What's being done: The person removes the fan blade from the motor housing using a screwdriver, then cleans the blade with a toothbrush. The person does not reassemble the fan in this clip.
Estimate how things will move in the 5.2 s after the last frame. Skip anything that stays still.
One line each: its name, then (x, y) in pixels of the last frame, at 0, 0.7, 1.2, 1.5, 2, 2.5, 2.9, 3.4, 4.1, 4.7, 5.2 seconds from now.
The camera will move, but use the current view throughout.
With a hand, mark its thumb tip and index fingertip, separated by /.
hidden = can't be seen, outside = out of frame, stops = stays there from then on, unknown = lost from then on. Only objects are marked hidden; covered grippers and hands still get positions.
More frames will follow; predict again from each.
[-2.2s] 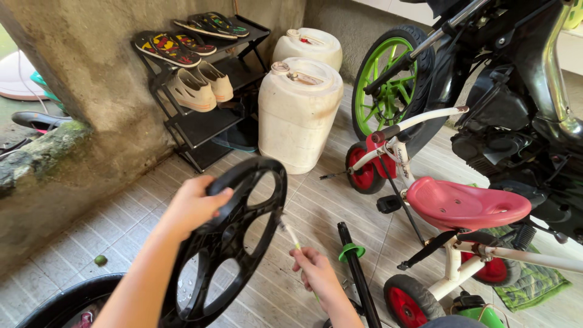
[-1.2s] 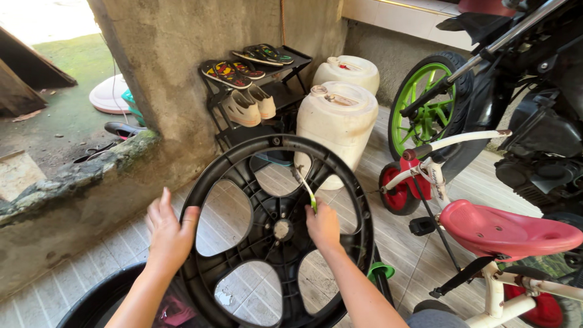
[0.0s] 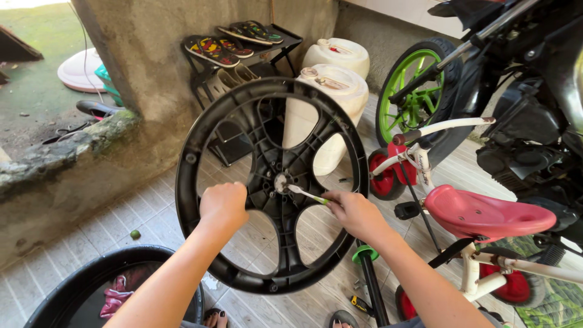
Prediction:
black round five-spoke plastic fan base: (275, 185) (270, 184) (258, 186) (257, 185) (259, 194) (266, 197) (266, 205) (271, 212) (273, 219) (268, 222) (277, 219)
green and white toothbrush: (314, 197) (287, 198) (322, 174) (308, 179) (296, 180) (303, 171) (302, 178) (292, 157) (319, 161) (309, 180) (313, 176)
left hand: (239, 211)/(235, 199) (233, 195)/(236, 188) (223, 196)/(225, 189) (220, 203)/(221, 193) (222, 211)/(222, 203) (227, 217)/(225, 211) (229, 218)/(230, 212) (234, 220)/(237, 214) (233, 224)/(238, 216) (229, 224)/(233, 220) (237, 222)/(242, 217)
right hand: (330, 204)/(326, 196) (299, 207)/(294, 202) (335, 184)/(330, 176) (315, 188)/(315, 183) (315, 182)/(314, 176) (317, 180)/(316, 176) (315, 182)/(316, 178) (308, 172)/(306, 169) (331, 173)/(329, 171) (322, 188)/(320, 184) (329, 181)/(326, 177)

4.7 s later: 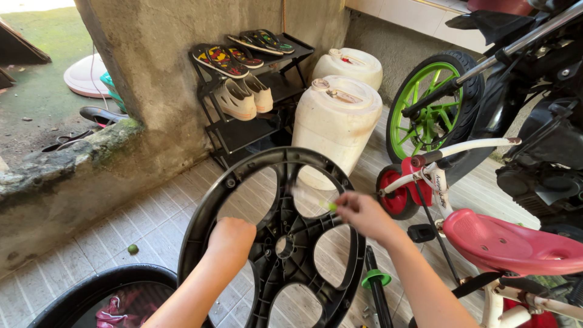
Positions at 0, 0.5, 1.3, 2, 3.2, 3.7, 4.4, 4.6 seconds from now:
black round five-spoke plastic fan base: (278, 246) (287, 244) (290, 255) (278, 260) (275, 262) (275, 262) (274, 257) (274, 248)
green and white toothbrush: (323, 202) (328, 198) (341, 185) (315, 188) (319, 196) (321, 192) (352, 187) (347, 183)
left hand: (236, 248)/(241, 243) (245, 246)/(250, 240) (246, 255)/(251, 252) (248, 250)/(249, 249) (247, 253)/(249, 253) (249, 250)/(249, 252) (243, 240)/(243, 240) (240, 240)/(242, 237)
right hand: (337, 212)/(335, 207) (345, 204)/(341, 200) (357, 190)/(357, 185) (334, 196)/(333, 192) (337, 203)/(338, 202) (338, 197)/(337, 193) (362, 192)/(365, 187) (362, 192)/(365, 188)

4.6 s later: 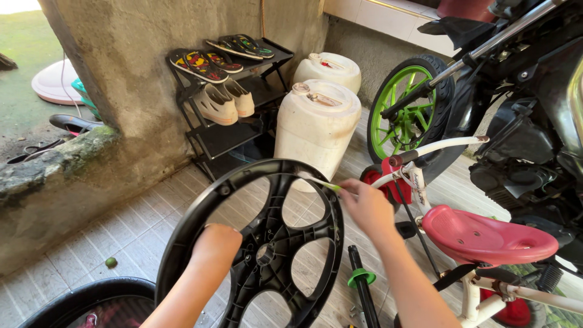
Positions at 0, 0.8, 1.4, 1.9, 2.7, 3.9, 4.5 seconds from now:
black round five-spoke plastic fan base: (259, 253) (252, 242) (249, 237) (263, 229) (282, 261) (242, 293) (242, 294)
green and white toothbrush: (328, 185) (347, 181) (352, 181) (365, 177) (363, 179) (269, 245) (275, 239)
left hand: (223, 246)/(226, 243) (207, 245)/(216, 233) (202, 243)/(212, 231) (220, 252)/(218, 229) (208, 193)/(209, 201) (240, 231)/(220, 234) (249, 244)/(224, 231)
right hand: (343, 194)/(346, 189) (365, 191)/(367, 188) (364, 188)/(370, 193) (348, 185)/(349, 194) (347, 193)/(350, 201) (282, 256)/(282, 251) (288, 250)/(290, 246)

